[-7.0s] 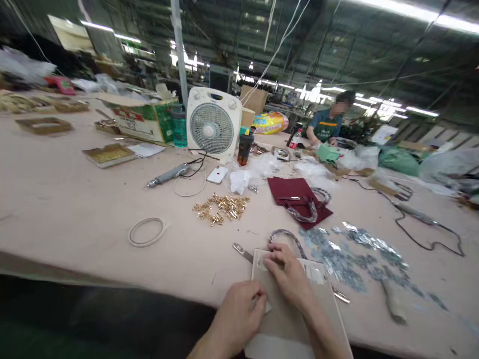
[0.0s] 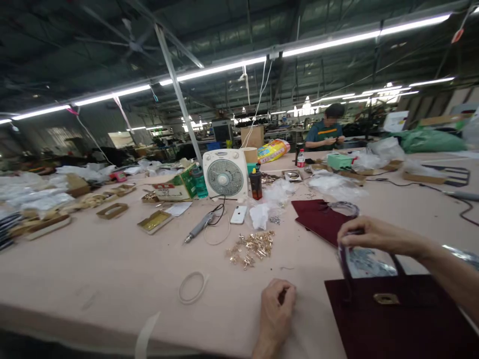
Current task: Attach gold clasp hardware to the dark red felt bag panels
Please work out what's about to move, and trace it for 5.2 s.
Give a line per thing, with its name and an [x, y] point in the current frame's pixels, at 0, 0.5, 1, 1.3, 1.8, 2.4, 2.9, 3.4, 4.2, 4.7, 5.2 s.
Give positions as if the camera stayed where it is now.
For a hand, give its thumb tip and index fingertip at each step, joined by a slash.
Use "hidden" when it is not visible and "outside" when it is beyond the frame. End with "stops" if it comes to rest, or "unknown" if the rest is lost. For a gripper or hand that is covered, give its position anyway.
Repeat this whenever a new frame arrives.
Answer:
dark red felt bag panel with handle and strap: [400, 319] [327, 320] [314, 333] stops
thin roll of tape: [192, 287] [192, 287] [192, 287] [198, 287] [233, 296] [230, 294] [229, 293] [230, 293] [230, 291] [206, 280] [186, 271]
left hand: [292, 290]/[298, 295] [296, 307]/[300, 297] [234, 295]/[236, 283] [205, 297]/[205, 282] [240, 314]/[242, 297] [237, 307]/[247, 294] [240, 300]/[247, 298] [242, 300]/[248, 304] [239, 295]/[245, 298] [200, 270]/[206, 270] [228, 268]/[231, 256]
right hand: [341, 239]/[345, 246] [299, 243]/[299, 238] [269, 286]/[266, 278] [252, 292]/[248, 283] [245, 305]/[242, 294] [249, 302]/[244, 301] [250, 300]/[246, 302] [251, 300]/[248, 304] [250, 301]/[247, 306] [261, 278]/[263, 281] [271, 270]/[272, 271]

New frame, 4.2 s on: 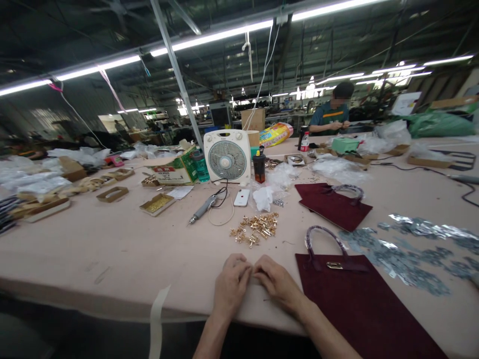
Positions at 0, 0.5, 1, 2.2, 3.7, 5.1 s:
thin roll of tape: [237, 266] [213, 257] [193, 248] stops
left hand: [247, 270]/[252, 272] [207, 248]/[213, 248] [235, 246]/[238, 235] [266, 237]/[263, 232] [319, 246]/[320, 244] [319, 250]/[320, 242]
right hand: [258, 275]/[256, 279] [269, 254]/[269, 257] [279, 247]/[279, 248] [305, 240]/[306, 241] [327, 251]/[325, 253] [325, 250]/[320, 245]

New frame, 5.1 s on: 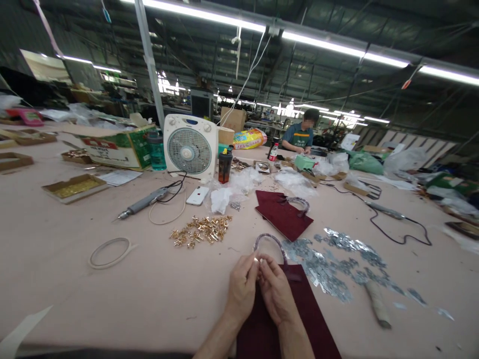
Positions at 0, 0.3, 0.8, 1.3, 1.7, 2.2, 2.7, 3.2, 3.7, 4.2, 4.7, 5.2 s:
small gold clasp piece: [257, 258] [258, 255] [257, 256] [265, 264] [271, 267] [263, 260] [261, 264] [260, 261] [264, 265] [263, 268] [266, 269] [270, 273]
left hand: [257, 262]/[262, 252] [256, 258]/[259, 251] [257, 260]/[261, 253] [265, 269]/[266, 255] [268, 273]/[268, 257] [262, 265]/[260, 252] [263, 268]/[261, 254] [260, 265]/[260, 257] [264, 271]/[263, 258] [265, 270]/[265, 263] [266, 275]/[268, 265] [269, 278]/[274, 268]
right hand: [263, 262]/[261, 256] [274, 263]/[271, 256] [262, 265]/[257, 258] [270, 262]/[264, 257] [277, 260]/[272, 262] [271, 267]/[268, 261] [264, 268]/[262, 260] [266, 270]/[265, 264] [269, 271]/[267, 270] [269, 273]/[266, 274] [273, 271]/[269, 269] [278, 271]/[273, 275]

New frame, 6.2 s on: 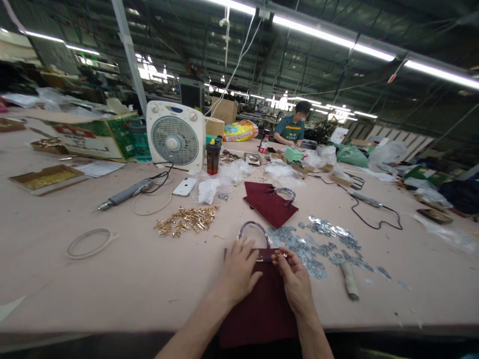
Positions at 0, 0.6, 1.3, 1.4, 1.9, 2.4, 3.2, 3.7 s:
small gold clasp piece: [283, 255] [266, 250] [259, 259] [259, 258] [259, 260] [261, 258] [262, 259] [263, 264]
left hand: [261, 275]/[261, 255] [287, 311]/[283, 281] [276, 307]/[282, 292] [259, 290]/[266, 275] [238, 270]/[233, 245] [253, 253]/[256, 254] [245, 250]/[253, 253] [247, 251]/[256, 255]
right hand: [281, 257]/[280, 250] [267, 256]/[265, 250] [263, 262]/[258, 255] [263, 263]/[258, 255] [265, 263]/[258, 256] [267, 263]/[260, 255] [266, 263]/[261, 257] [268, 265]/[258, 259]

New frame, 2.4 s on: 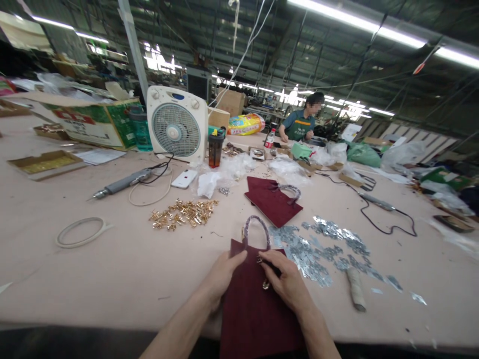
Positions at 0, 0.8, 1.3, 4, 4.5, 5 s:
dark red felt bag panel with handle and strap: [260, 297] [259, 298] [259, 300] [279, 309] [265, 294] [253, 280]
small gold clasp piece: [260, 259] [260, 259] [261, 265] [228, 199] [243, 244] [233, 255]
left hand: [250, 254]/[254, 255] [242, 250]/[251, 254] [243, 251]/[254, 256] [249, 266]/[248, 269] unknown
right hand: [266, 265]/[259, 255] [264, 265]/[260, 258] [267, 267]/[256, 259] [221, 204]/[224, 200] [246, 248]/[246, 245] [237, 258]/[237, 251]

